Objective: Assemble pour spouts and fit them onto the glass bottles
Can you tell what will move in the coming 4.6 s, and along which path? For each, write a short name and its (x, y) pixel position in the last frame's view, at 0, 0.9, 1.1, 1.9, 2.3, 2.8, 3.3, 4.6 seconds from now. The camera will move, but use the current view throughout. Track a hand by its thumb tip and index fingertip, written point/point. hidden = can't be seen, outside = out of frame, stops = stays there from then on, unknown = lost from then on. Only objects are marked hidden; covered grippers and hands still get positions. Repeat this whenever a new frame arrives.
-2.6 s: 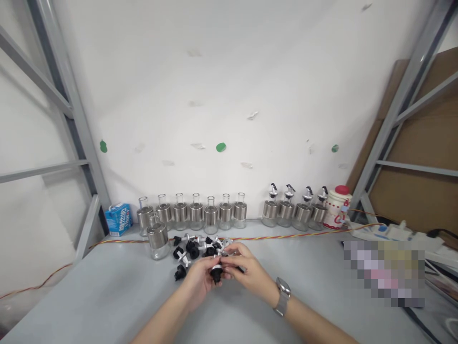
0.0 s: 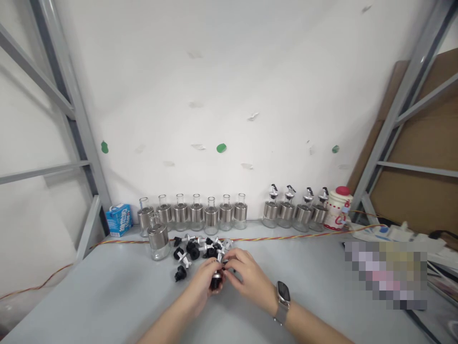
right hand: (228, 273)/(224, 272) (227, 270)/(227, 271) (227, 272)/(226, 269) (227, 270)/(223, 267) (227, 271)/(223, 269) (229, 271)/(222, 266) (237, 250)/(230, 249) (232, 259)/(231, 264)

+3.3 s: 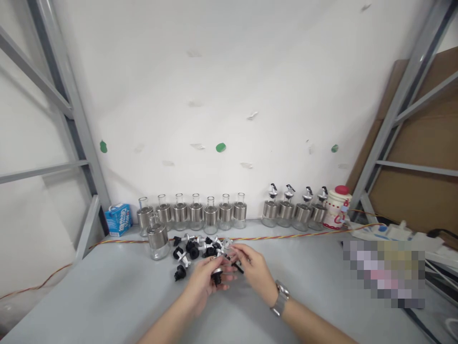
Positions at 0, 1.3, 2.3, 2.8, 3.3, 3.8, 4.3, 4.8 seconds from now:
silver and black pour spout: (217, 274) (225, 277) (211, 272) (212, 265) (212, 264) (211, 262) (221, 268) (222, 267)
small black spout lever: hidden hidden hidden (237, 257) (235, 258) (237, 247) (230, 258) (229, 262)
left hand: (224, 256)/(228, 261) (237, 278)/(235, 268) (217, 249)/(217, 268) (217, 249)/(217, 250) (221, 250)/(217, 257) (228, 260)/(223, 257) (233, 268)/(232, 268) (233, 264)/(230, 274)
right hand: (236, 249)/(230, 248) (231, 258)/(230, 263) (241, 238)/(229, 241) (241, 253)/(239, 252) (241, 263)/(239, 261) (242, 239)/(239, 243) (235, 251)/(232, 254) (231, 256)/(230, 256)

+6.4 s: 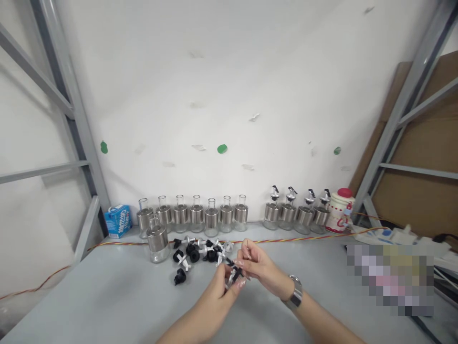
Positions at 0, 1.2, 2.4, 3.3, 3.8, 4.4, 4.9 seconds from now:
silver and black pour spout: (233, 275) (230, 274) (223, 281) (162, 220) (149, 209) (136, 230) (148, 246)
small black spout lever: (235, 271) (232, 271) (228, 266) (164, 213) (145, 201) (133, 220) (147, 235)
glass bottle with steel sleeve: (157, 242) (157, 242) (157, 242) (157, 242) (157, 242) (143, 258) (157, 277)
left hand: (241, 281)/(241, 276) (235, 277)/(238, 281) (229, 257)/(229, 272) (172, 220)/(169, 210) (153, 206)/(155, 203) (136, 226)/(143, 223) (152, 240)/(158, 240)
right hand: (238, 262)/(249, 257) (235, 263)/(246, 261) (238, 251)/(238, 258) (236, 247)/(233, 260) (235, 248)/(231, 264) (235, 249)/(230, 269) (235, 249)/(229, 272)

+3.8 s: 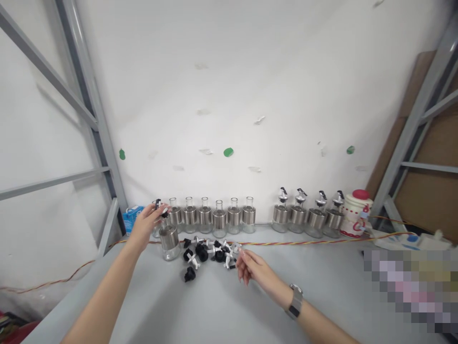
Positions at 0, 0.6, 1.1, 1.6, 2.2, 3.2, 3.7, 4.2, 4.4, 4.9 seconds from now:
silver and black pour spout: (161, 209) (150, 228) (161, 243) (214, 237) (221, 247) (234, 246) (233, 242) (271, 203) (271, 201) (267, 196)
small black spout lever: (158, 203) (148, 220) (160, 233) (212, 229) (222, 239) (235, 236) (233, 232) (272, 197) (272, 194) (267, 190)
glass bottle with steel sleeve: (169, 239) (157, 254) (169, 272) (214, 276) (220, 280) (232, 279) (232, 270) (268, 222) (268, 220) (264, 214)
left hand: (165, 207)/(166, 205) (150, 225)/(157, 222) (164, 238)/(170, 238) (214, 234)/(221, 237) (224, 245)/(230, 244) (234, 262)/(231, 235) unknown
right hand: (242, 249)/(239, 264) (242, 250)/(238, 269) (243, 249)/(237, 272) (243, 248)/(237, 270) (246, 246)/(236, 273) (246, 262)/(235, 240) (228, 277)/(237, 246) (263, 221)/(274, 212) (265, 220)/(277, 209) (256, 218)/(261, 206)

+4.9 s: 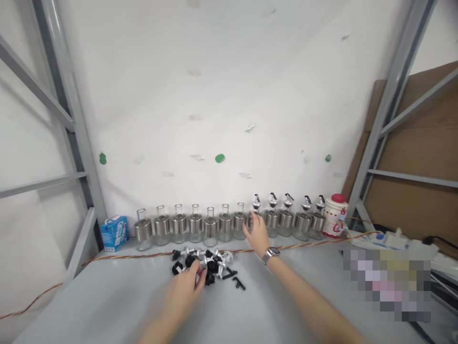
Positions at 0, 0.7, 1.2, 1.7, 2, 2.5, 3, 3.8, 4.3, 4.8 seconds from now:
glass bottle with steel sleeve: (240, 223) (241, 224) (179, 255) (163, 257) (153, 259) stops
silver spout top: (228, 257) (228, 257) hidden hidden hidden (239, 253) (235, 256) (226, 273) stops
left hand: (203, 271)/(201, 278) (204, 269)/(206, 262) (194, 260)/(180, 248) unknown
right hand: (247, 224)/(251, 212) (239, 232)/(249, 215) (228, 260)/(225, 243) (229, 270)/(217, 263) (227, 273)/(215, 265) (243, 249)/(240, 249) (237, 256)/(233, 250) (230, 269)/(232, 271) (230, 276)/(230, 266) (230, 276)/(230, 277)

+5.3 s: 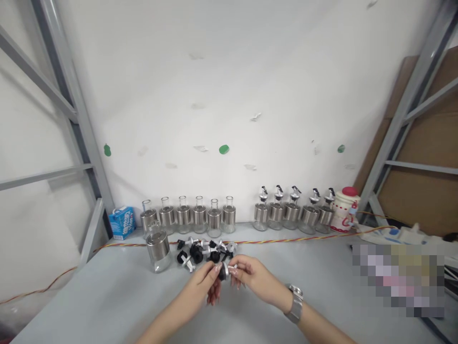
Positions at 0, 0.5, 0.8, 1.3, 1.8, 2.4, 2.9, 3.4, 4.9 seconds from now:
left hand: (220, 265)/(222, 278) (225, 272)/(221, 280) (224, 280)/(224, 285) (225, 270)/(225, 277) (226, 278)/(224, 275) (230, 288)/(224, 294) (225, 277)/(225, 280) (225, 277)/(222, 289) (228, 270)/(229, 280)
right hand: (230, 269)/(230, 272) (232, 265)/(235, 273) (231, 268)/(236, 275) (233, 264)/(237, 272) (233, 268)/(237, 277) (231, 274)/(235, 285) (233, 265)/(235, 278) (232, 274)/(234, 286) (233, 260)/(235, 286)

